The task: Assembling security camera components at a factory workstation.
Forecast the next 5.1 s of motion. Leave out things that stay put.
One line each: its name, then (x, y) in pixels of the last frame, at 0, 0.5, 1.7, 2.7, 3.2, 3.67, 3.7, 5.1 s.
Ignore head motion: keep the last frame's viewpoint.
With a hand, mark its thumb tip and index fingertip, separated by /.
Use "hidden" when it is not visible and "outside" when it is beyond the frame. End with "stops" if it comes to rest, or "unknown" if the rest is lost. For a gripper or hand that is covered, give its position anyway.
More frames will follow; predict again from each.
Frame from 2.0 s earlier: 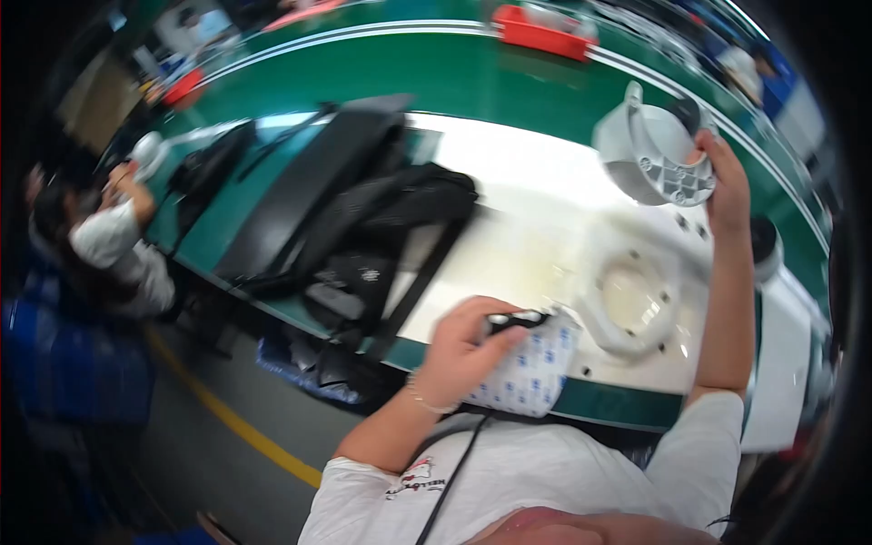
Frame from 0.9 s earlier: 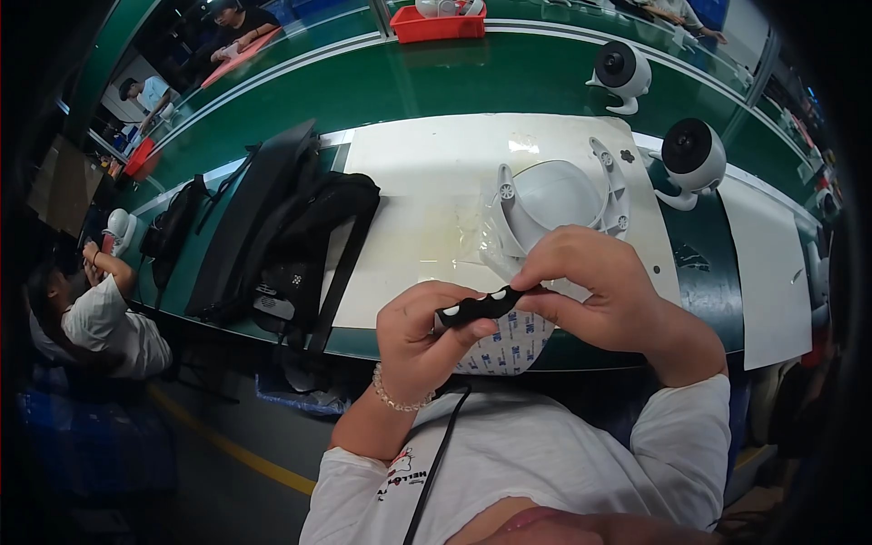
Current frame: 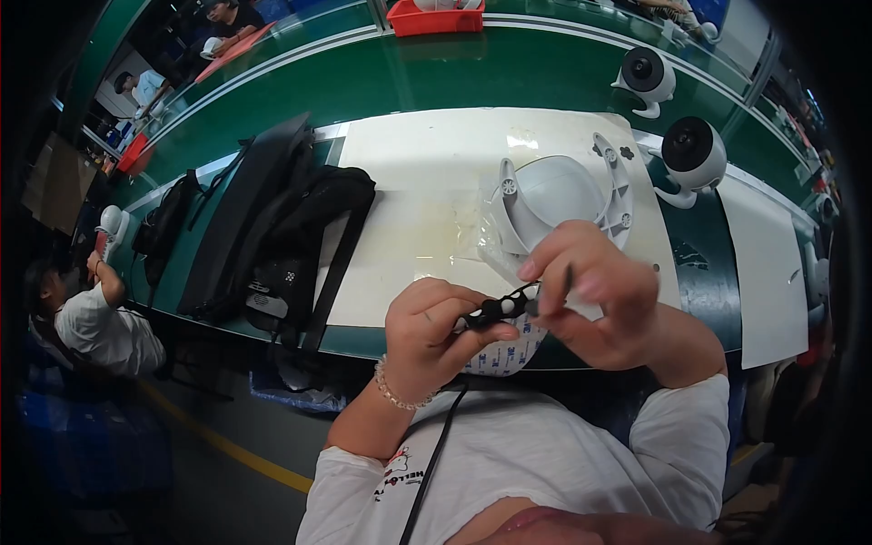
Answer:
sheet of black adhesive foot pads: (501, 334) (515, 331) (555, 327) (556, 327) (555, 328) (553, 342) (555, 342) (545, 329)
left hand: (507, 333)/(485, 308) (514, 329)/(493, 313) (554, 298)/(539, 281) (551, 292)/(536, 280) (550, 292)/(533, 280) (550, 369)/(529, 324) (550, 371)/(532, 324) (540, 317)/(517, 303)
right hand: (531, 326)/(542, 295) (574, 305)/(592, 250) (609, 276)/(629, 198) (634, 231)/(637, 221) (628, 254)/(636, 235) (554, 355)/(564, 321) (556, 348)/(567, 313) (572, 279)/(607, 198)

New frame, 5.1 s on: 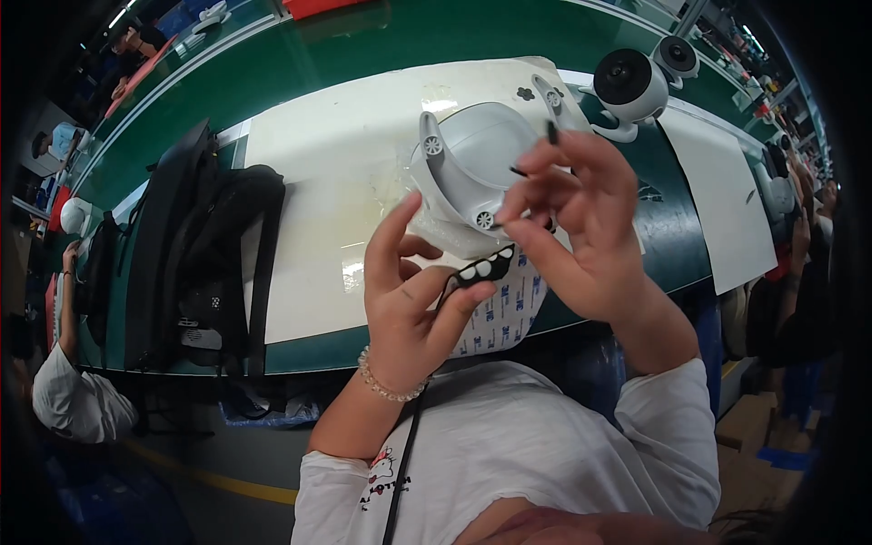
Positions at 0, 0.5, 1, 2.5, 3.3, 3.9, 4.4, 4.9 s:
white round camera unit with crescent base: (484, 157) (484, 157) (484, 157) (484, 157) (494, 158) (499, 5) (523, 7) (523, 7)
white round camera unit with crescent base: (629, 89) (629, 89) (629, 89) (629, 89) (629, 89) (629, 89) (631, 88) (535, 138)
sheet of black adhesive foot pads: (499, 300) (506, 297) (501, 301) (505, 303) (502, 302) (476, 310) (479, 313) (475, 317)
left hand: (490, 288)/(460, 276) (505, 278)/(462, 280) (499, 275)/(464, 272) (494, 271)/(470, 261) (490, 274)/(464, 269) (457, 309)/(431, 296) stops
right hand: (519, 239)/(548, 136) (513, 218)/(517, 103) (528, 272)/(490, 222) (568, 95)/(553, 94) (553, 94)/(520, 110) (485, 47)/(488, 43) (614, 146)/(612, 132) (615, 57)/(588, 80)

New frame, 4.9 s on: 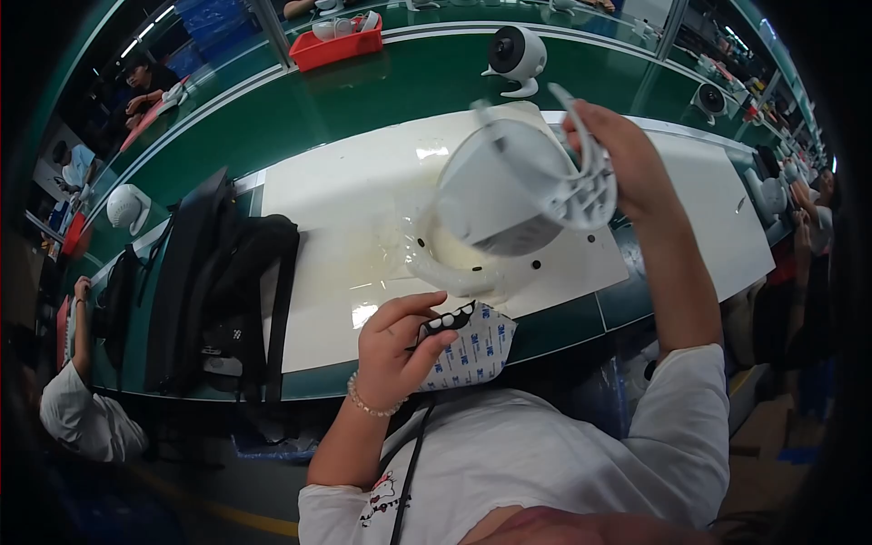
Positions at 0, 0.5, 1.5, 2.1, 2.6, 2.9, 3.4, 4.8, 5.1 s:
white round camera unit with crescent base: (518, 184) (475, 212) (480, 204) stops
sheet of black adhesive foot pads: (471, 346) (469, 345) (478, 352) (484, 346) (483, 350) (488, 364) (489, 336) (517, 318) (515, 319)
left hand: (452, 335)/(433, 328) (455, 335)/(431, 332) (480, 352)/(460, 333) (481, 350)/(468, 321) (483, 349)/(466, 335) (496, 362)/(474, 347) (480, 317)/(461, 303) (497, 274)/(488, 272) (494, 277)/(491, 267)
right hand: (584, 100)/(563, 125) (540, 150)/(517, 167) (498, 347)/(498, 336) (490, 342)/(497, 281) (501, 345)/(510, 342) (501, 373)/(487, 356) (522, 245)/(558, 168) (534, 249)/(536, 235) (533, 254)/(554, 223)

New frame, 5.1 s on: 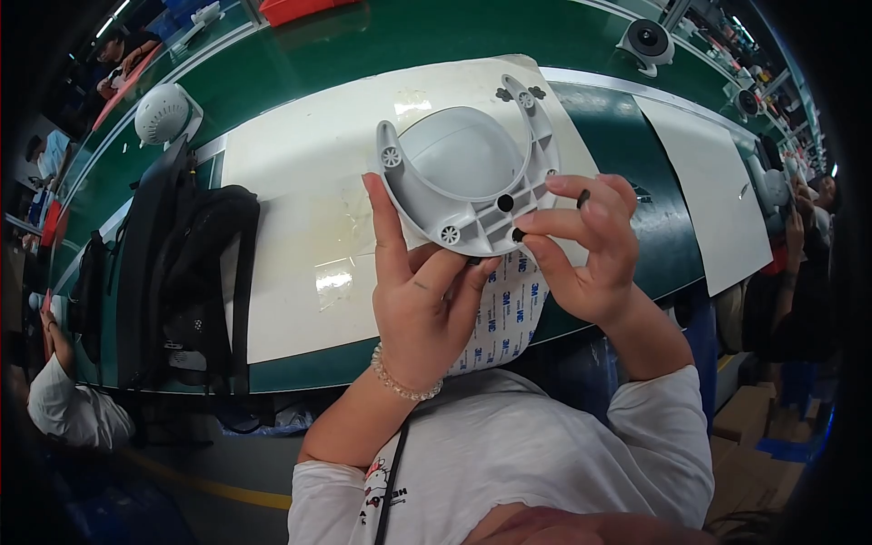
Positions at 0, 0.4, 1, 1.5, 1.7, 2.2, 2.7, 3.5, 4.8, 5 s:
sheet of black adhesive foot pads: (501, 311) (503, 310) (503, 314) (502, 315) (503, 315) (504, 315) (484, 338) (463, 348) (469, 367) (448, 436)
left hand: (478, 259)/(474, 248) (482, 257)/(479, 241) (482, 261)/(476, 245) (480, 261)/(468, 254) (481, 263)/(468, 254) (481, 260)/(474, 247) (469, 310)/(457, 293) (450, 317)/(446, 324) (461, 369)/(439, 351) (418, 503)/(383, 402)
right hand: (527, 235)/(558, 205) (546, 266)/(539, 251) (553, 220)/(531, 184) (562, 180)/(553, 173) (557, 184)/(550, 176) (558, 207)/(557, 177) (525, 335)/(550, 277) (476, 342)/(481, 339) (489, 348)/(484, 315) (476, 408)/(462, 414)

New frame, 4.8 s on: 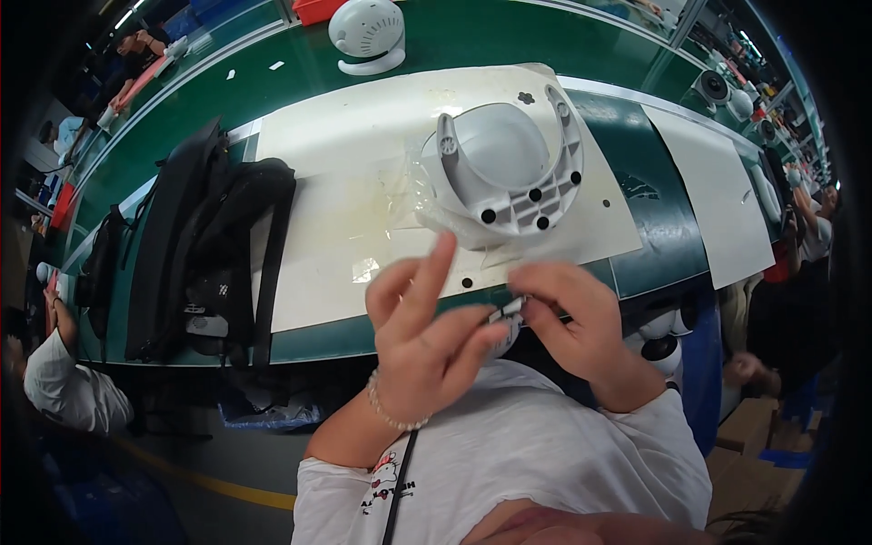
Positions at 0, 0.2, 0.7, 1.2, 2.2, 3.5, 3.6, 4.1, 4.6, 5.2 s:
white round camera unit with crescent base: (368, 33) (368, 33) (368, 33) (368, 33) (368, 33) (368, 33) (368, 33) (368, 33) (368, 33) (573, 32)
sheet of black adhesive foot pads: (504, 324) (490, 383) (504, 352) (544, 303) (493, 322) (510, 290) (513, 289) (508, 289) (506, 290) (511, 299)
left hand: (496, 326)/(477, 308) (460, 456)/(432, 340) (479, 364)/(457, 281) (508, 327)/(476, 288) (476, 322)/(463, 317) (488, 278)/(485, 259) (488, 276)/(485, 259) (485, 274)/(478, 258) (482, 276)/(477, 261) (477, 293)/(472, 275)
right hand: (520, 310)/(519, 273) (516, 355)/(506, 354) (552, 292)/(538, 315) (743, 316)/(737, 242) (538, 311)/(546, 290) (569, 138)/(575, 110) (578, 135)/(599, 93) (561, 112)/(577, 67) (577, 143)/(564, 95) (547, 69)/(546, 53)

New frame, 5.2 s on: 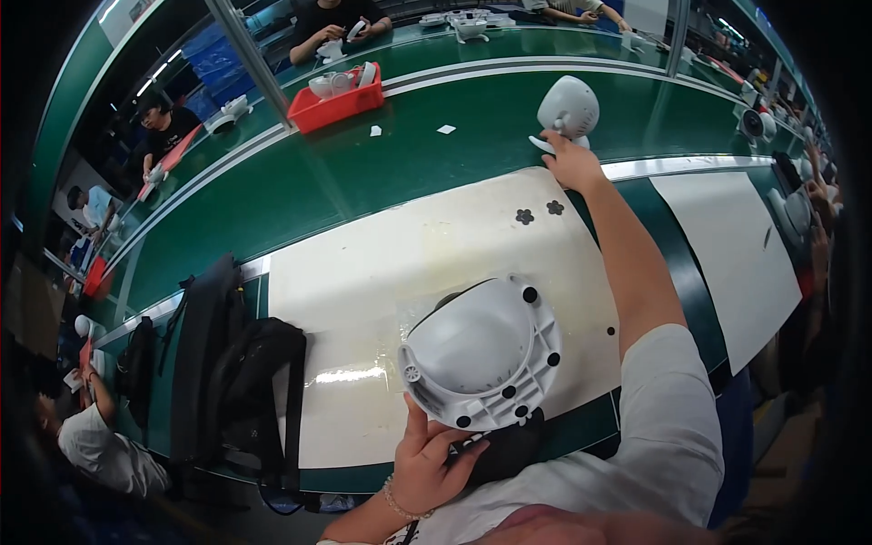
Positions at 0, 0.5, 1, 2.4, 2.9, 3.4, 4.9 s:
white round camera unit with crescent base: (477, 347) (477, 347) (477, 347) (483, 117) (506, 129) stops
white round camera unit with crescent base: (568, 110) (622, 166) (632, 198) (632, 198) (627, 189) (599, 218) (468, 338)
sheet of black adhesive foot pads: (507, 447) (501, 444) (503, 444) (505, 443) (501, 442) (499, 448) (469, 457)
left hand: (476, 441)/(468, 430) (474, 435)/(467, 423) (485, 434)/(474, 420) (489, 442)/(478, 429) (484, 439)/(472, 424) (483, 436)/(473, 417) (456, 446)/(443, 439)
right hand: (548, 156)/(544, 136) (599, 215)/(597, 193) (443, 355)/(444, 344) (481, 151)/(487, 146) (580, 239)/(577, 213) (625, 183)/(620, 186) (518, 427)/(522, 420)

